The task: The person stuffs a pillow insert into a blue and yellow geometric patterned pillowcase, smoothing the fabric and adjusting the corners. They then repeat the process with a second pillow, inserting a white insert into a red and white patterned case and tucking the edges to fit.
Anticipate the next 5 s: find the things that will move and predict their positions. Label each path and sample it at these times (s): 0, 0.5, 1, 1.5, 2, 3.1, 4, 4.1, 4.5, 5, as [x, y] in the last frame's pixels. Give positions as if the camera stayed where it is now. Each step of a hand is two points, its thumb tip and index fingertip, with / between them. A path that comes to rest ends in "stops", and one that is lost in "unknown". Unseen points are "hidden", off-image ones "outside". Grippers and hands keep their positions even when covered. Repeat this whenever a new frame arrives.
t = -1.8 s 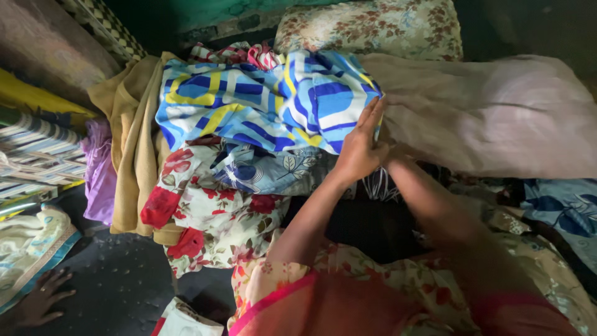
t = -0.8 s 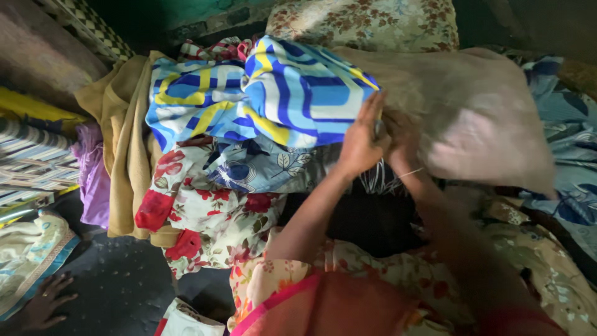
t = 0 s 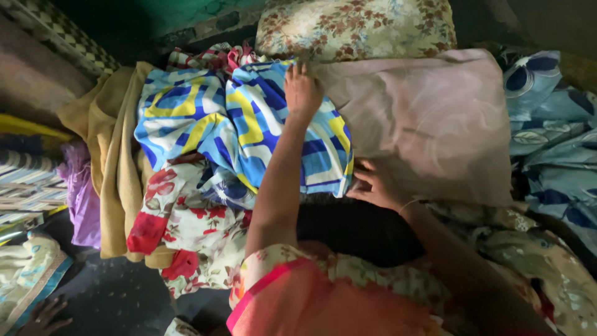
blue and yellow geometric pillowcase: [244, 126] [243, 133] [246, 131] [249, 138] [253, 129] [312, 96] [303, 84] [299, 74] [278, 90] [286, 91]
pale pink pillow insert: [415, 126] [417, 129] [415, 129] [415, 133] [445, 139] [454, 149] [449, 145] [447, 135] [409, 140] [408, 149]
left hand: [314, 82]/[304, 61] [302, 64]/[283, 59] [302, 58]/[295, 64] [322, 74]/[314, 79] [390, 50]/[383, 57] [350, 170]/[337, 157] [376, 143]/[368, 141] [404, 138]/[394, 133] [375, 150]/[365, 143] [363, 160]/[350, 155]
right hand: [350, 195]/[351, 172] [353, 199]/[353, 183] [352, 193]/[350, 177] [365, 103]/[357, 58] [377, 123]/[380, 108] [370, 185]/[376, 155] [377, 156]/[378, 143] [375, 169]/[370, 156] [350, 190]/[343, 182] [441, 135]/[430, 129]

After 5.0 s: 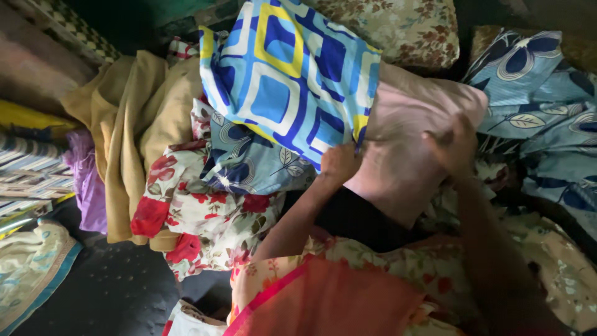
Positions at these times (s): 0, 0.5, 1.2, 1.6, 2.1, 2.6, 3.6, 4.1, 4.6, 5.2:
blue and yellow geometric pillowcase: [289, 79] [284, 82] [272, 73] [293, 69] [368, 42] [362, 39] [367, 32] [317, 65] [309, 71] [287, 66]
pale pink pillow insert: [410, 138] [405, 148] [404, 138] [412, 161] [418, 135] [416, 121] [422, 108] [426, 113] [417, 129] [396, 132]
left hand: [366, 150]/[353, 144] [381, 97]/[373, 60] [368, 33]/[366, 13] [458, 90]/[461, 74] [410, 112]/[415, 91] [332, 111]/[321, 103] [346, 110]/[342, 116] [400, 173]/[381, 158] [368, 174]/[357, 172] [340, 46]/[346, 6]
right hand: [444, 124]/[434, 119] [442, 167]/[441, 132] [442, 154]/[445, 134] [440, 144]/[443, 123] [458, 124]/[448, 118] [479, 120]/[464, 108] [423, 135]/[412, 124] [429, 133]/[418, 126] [441, 130]/[442, 121] [411, 160]/[415, 140]

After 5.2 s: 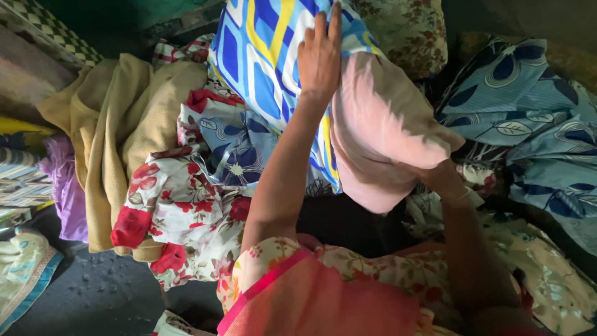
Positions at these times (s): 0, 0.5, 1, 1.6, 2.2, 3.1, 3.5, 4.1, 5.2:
blue and yellow geometric pillowcase: [275, 65] [318, 76] [329, 77] [333, 79] [332, 85] [325, 93] [308, 89] [340, 105] [332, 104]
pale pink pillow insert: [384, 131] [373, 197] [395, 172] [390, 151] [435, 114] [446, 128] [421, 130] hidden hidden
left hand: [328, 46]/[333, 6] [446, 115]/[441, 114] [383, 159]/[374, 127] [326, 164]/[320, 164] [385, 195]/[376, 196] [382, 183]/[374, 162] [428, 106]/[421, 94] [513, 189]/[524, 180] [325, 151]/[313, 155]
right hand: [399, 158]/[403, 138] [409, 136]/[411, 121] [431, 126]/[430, 118] [373, 173]/[366, 176] [366, 136]/[349, 128] [415, 137]/[410, 130] [396, 148]/[395, 144] [396, 153]/[396, 146] [428, 140]/[420, 131]

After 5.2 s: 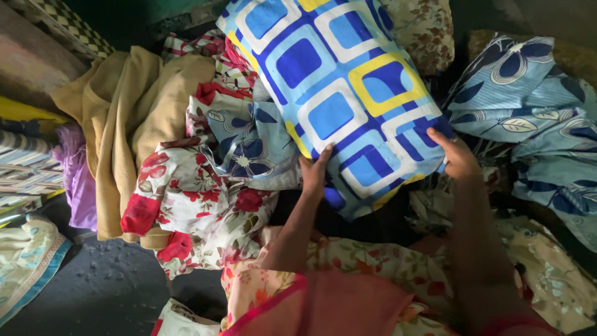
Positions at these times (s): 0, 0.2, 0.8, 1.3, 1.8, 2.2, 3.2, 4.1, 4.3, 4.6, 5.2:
blue and yellow geometric pillowcase: [334, 98] [338, 94] [336, 55] [323, 93] [336, 78] [318, 84] [311, 81] [310, 87] stops
light blue cloth with navy flowers: [252, 142] [252, 142] [252, 142] [252, 142] [237, 104] [240, 124] [240, 124] [240, 124] [232, 125] [240, 128] [235, 134]
left hand: [327, 146]/[314, 150] [326, 139]/[304, 143] [290, 70]/[299, 63] [263, 119]/[276, 111] [282, 50]/[258, 45] [320, 122]/[303, 104] [347, 180]/[345, 173] [337, 139]/[331, 129] [281, 121]/[253, 105] [235, 152]/[227, 139] [283, 144]/[277, 151]
right hand: [431, 134]/[423, 125] [430, 122]/[427, 104] [356, 165]/[351, 155] [371, 193]/[362, 180] [409, 139]/[433, 119] [398, 138]/[413, 116] [424, 143]/[426, 138] [374, 146]/[384, 119] stops

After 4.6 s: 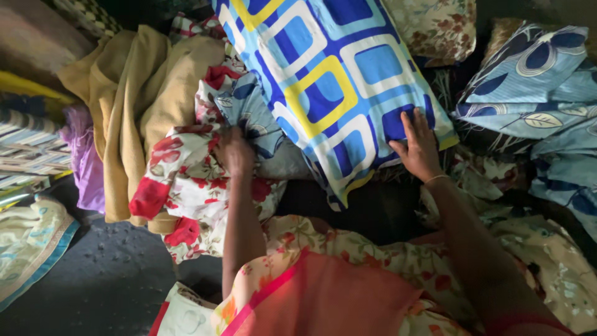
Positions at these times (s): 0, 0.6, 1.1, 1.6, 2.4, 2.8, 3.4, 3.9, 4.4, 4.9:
blue and yellow geometric pillowcase: [331, 82] [331, 82] [331, 82] [331, 82] [331, 82] [331, 82] [331, 82] [331, 82] [321, 75] [331, 63]
light blue cloth with navy flowers: [252, 117] [247, 122] [243, 124] [243, 124] [256, 138] [243, 122] stops
left hand: [245, 140]/[237, 127] [295, 135]/[288, 142] [353, 92]/[331, 66] [297, 78]/[270, 62] [227, 77]/[222, 79] [259, 48]/[229, 46] [366, 128]/[331, 93] [353, 159]/[332, 116] [360, 164]/[332, 112] [343, 159]/[346, 116]
right hand: [391, 143]/[404, 114] [391, 142]/[403, 112] [388, 144]/[402, 114] [389, 148]/[403, 119] [390, 148]/[404, 119] [391, 147]/[405, 118] [390, 138]/[403, 114] [330, 139]/[328, 121] [418, 129]/[439, 111] [430, 114]/[437, 104]

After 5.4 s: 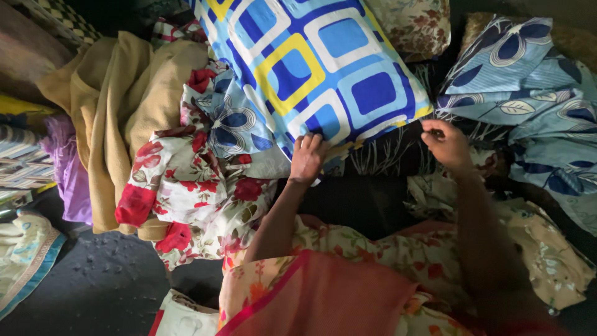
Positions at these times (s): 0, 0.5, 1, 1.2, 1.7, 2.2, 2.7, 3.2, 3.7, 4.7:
blue and yellow geometric pillowcase: [312, 61] [307, 64] [309, 66] [309, 69] [307, 71] [310, 72] [319, 62] [311, 60] [120, 164] outside
left hand: [324, 153]/[327, 143] [336, 168]/[342, 153] [345, 154]/[349, 140] [349, 161]/[354, 151] [339, 153]/[336, 144] [312, 122]/[305, 126] [289, 67]/[292, 60] [288, 69]/[284, 62] [127, 212]/[135, 197] [223, 163]/[209, 147]
right hand: [422, 134]/[424, 122] [378, 142]/[374, 128] [369, 148]/[371, 136] [369, 147]/[369, 135] [386, 142]/[382, 136] [387, 142]/[384, 134] [368, 165]/[378, 129] [365, 171]/[372, 131] [362, 172]/[369, 125] [357, 174]/[369, 129]

